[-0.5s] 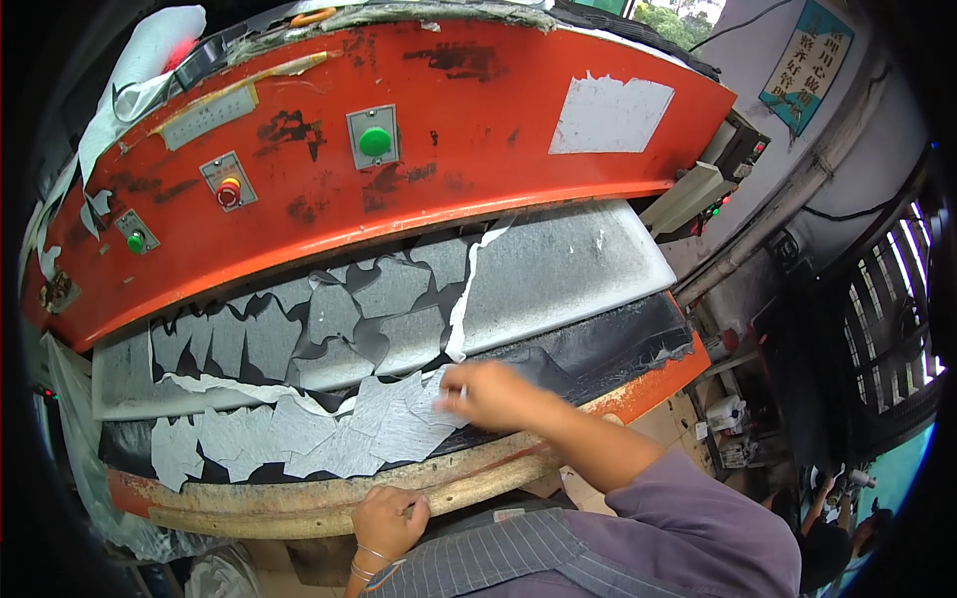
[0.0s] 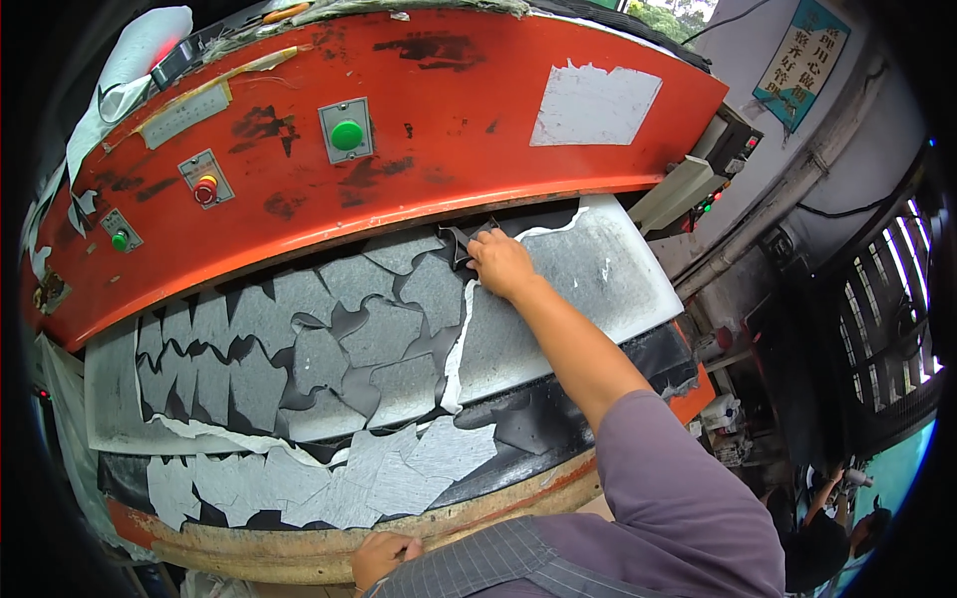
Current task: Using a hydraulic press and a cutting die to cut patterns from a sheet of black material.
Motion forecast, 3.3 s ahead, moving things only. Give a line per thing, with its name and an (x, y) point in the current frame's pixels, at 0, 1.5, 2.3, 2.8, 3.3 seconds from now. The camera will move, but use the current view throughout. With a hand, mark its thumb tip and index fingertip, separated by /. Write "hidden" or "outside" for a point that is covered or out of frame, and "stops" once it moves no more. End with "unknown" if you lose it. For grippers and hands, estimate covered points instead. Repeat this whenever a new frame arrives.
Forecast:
black metal cutting die: (468, 244) (590, 444) (602, 407) stops
bunch of grey cut pieces: (329, 478) (328, 501) (303, 484) (297, 496) (335, 520)
left hand: (424, 550)/(417, 544) (460, 532)/(442, 511) (173, 481)/(166, 493) (249, 496)/(238, 483) (284, 525)/(289, 510)
right hand: (471, 266)/(477, 253) (574, 482)/(568, 464) (413, 484)/(455, 444) (250, 534)/(271, 496) (306, 555)/(319, 497)

